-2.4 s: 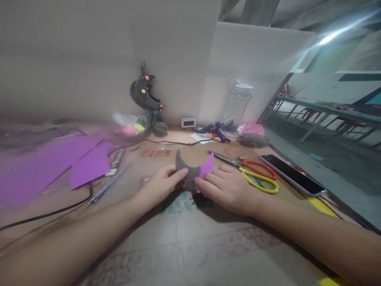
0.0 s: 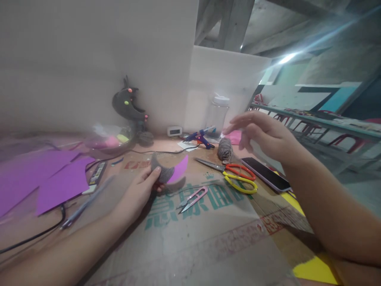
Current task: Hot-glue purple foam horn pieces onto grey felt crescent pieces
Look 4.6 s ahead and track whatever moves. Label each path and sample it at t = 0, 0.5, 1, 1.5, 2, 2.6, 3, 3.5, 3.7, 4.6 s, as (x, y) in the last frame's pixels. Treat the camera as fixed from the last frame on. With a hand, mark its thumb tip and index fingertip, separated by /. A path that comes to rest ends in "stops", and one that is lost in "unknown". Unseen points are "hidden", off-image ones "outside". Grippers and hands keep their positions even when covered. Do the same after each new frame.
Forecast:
blue hot glue gun: (198, 137) (198, 137) (198, 137) (198, 137) (198, 137) (198, 137) (198, 137) (198, 137) (198, 137) (213, 134)
right hand: (242, 124)/(234, 125) (231, 147)/(228, 136) (233, 140)/(233, 136) (223, 155)/(231, 160) (245, 121)/(240, 129) (312, 114)/(272, 135) (215, 147)/(213, 152) (233, 144)/(230, 138) (213, 142)/(214, 136) (205, 141)/(203, 141)

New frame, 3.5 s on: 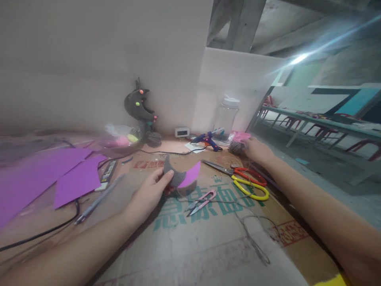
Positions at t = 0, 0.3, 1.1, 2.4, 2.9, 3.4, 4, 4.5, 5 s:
blue hot glue gun: (207, 139) (207, 139) (222, 137) (216, 187) (216, 187) (216, 187) (216, 184) (216, 181) (217, 180)
right hand: (243, 148)/(239, 141) (222, 145)/(222, 139) (214, 144)/(213, 144) (206, 196)/(215, 194) (207, 195)/(215, 194) (206, 193)/(216, 193) (207, 190)/(216, 191) (208, 188)/(214, 188) (209, 185)/(214, 188)

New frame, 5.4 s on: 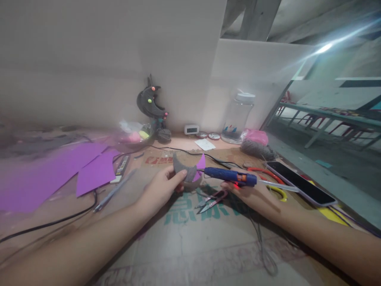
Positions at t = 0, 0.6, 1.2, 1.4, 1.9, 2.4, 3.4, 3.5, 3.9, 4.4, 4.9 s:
grey and purple crescent piece: (191, 172) (194, 177) (190, 171) (191, 173) (192, 173) (190, 166) (198, 185) (198, 185) (200, 184) (200, 181) (196, 186)
blue hot glue gun: (231, 177) (233, 175) (251, 152) (236, 135) (211, 137) stops
left hand: (189, 171)/(186, 177) (190, 174)/(187, 179) (187, 169)/(186, 174) (188, 169)/(187, 174) (188, 173)/(185, 177) (189, 169)/(187, 173) (201, 194)/(198, 182) (200, 194)/(198, 183) (200, 192)/(196, 186) (198, 193)/(194, 184) (191, 179)/(192, 168)

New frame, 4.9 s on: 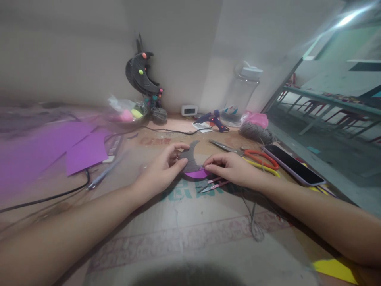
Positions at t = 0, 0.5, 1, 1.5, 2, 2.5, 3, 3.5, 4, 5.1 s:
pink thread snips: (214, 184) (214, 184) (214, 184) (214, 184) (214, 184) (214, 184) (214, 184) (208, 189) (232, 175) (210, 173)
left hand: (187, 159)/(189, 149) (189, 162)/(192, 153) (188, 160)/(189, 155) (193, 165)/(193, 151) (194, 165)/(196, 164) (191, 159)/(193, 160) (196, 167)/(195, 166) (193, 163)/(192, 164) (194, 165)/(195, 165) (194, 173)/(200, 170)
right hand: (205, 168)/(204, 172) (206, 164)/(206, 167) (214, 151)/(207, 151) (200, 169)/(201, 172) (212, 151)/(210, 160) (210, 156)/(207, 154) (204, 164)/(202, 166) (213, 192)/(208, 184) (232, 179)/(211, 173) (215, 175)/(205, 170)

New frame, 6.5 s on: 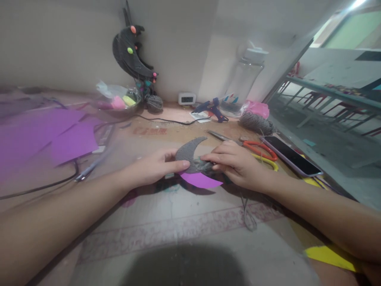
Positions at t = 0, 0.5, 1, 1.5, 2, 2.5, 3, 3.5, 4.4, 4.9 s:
grey and purple crescent piece: (187, 160) (186, 160) (187, 160) (188, 153) (186, 150) (190, 146) (191, 148) (192, 151) (194, 153) (194, 150)
pink thread snips: (207, 165) (206, 167) (206, 165) (230, 156) (223, 159) (228, 148) (227, 147) (227, 147) (228, 144) (222, 167)
left hand: (192, 164)/(199, 163) (192, 165)/(199, 161) (192, 164)/(200, 163) (191, 154)/(188, 160) (195, 160)/(189, 140) (189, 159)/(196, 151) (188, 155)/(186, 131) (191, 158)/(194, 144) (186, 144)/(185, 155) (184, 146)/(179, 160)
right hand: (213, 167)/(201, 161) (210, 168)/(200, 163) (211, 166)/(201, 162) (216, 159)/(214, 151) (209, 161)/(208, 165) (214, 148)/(219, 157) (213, 148)/(220, 158) (213, 146)/(219, 157) (217, 145)/(222, 156) (213, 159)/(209, 153)

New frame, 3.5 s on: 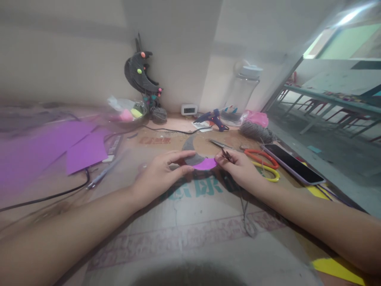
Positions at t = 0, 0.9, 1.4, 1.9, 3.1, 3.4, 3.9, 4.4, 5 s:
grey and purple crescent piece: (195, 160) (197, 162) (196, 158) (206, 159) (199, 175) (199, 174) (200, 174) (200, 176) (201, 178)
pink thread snips: (227, 156) (227, 154) (223, 175) (238, 166) (209, 165) (209, 166) (211, 163) (210, 168) (212, 171)
left hand: (194, 166)/(196, 153) (190, 154)/(188, 164) (188, 155)/(183, 169) (190, 160)/(182, 149) (196, 171)/(196, 180) (196, 172)/(196, 181) (196, 172)/(195, 180) (197, 174)/(196, 178) (198, 176)/(198, 181)
right hand: (215, 155)/(221, 166) (218, 154)/(223, 164) (215, 168)/(210, 161) (219, 161)/(220, 165) (212, 169)/(207, 162) (212, 170)/(207, 165) (214, 168)/(207, 161) (211, 173)/(205, 164) (210, 173)/(205, 166)

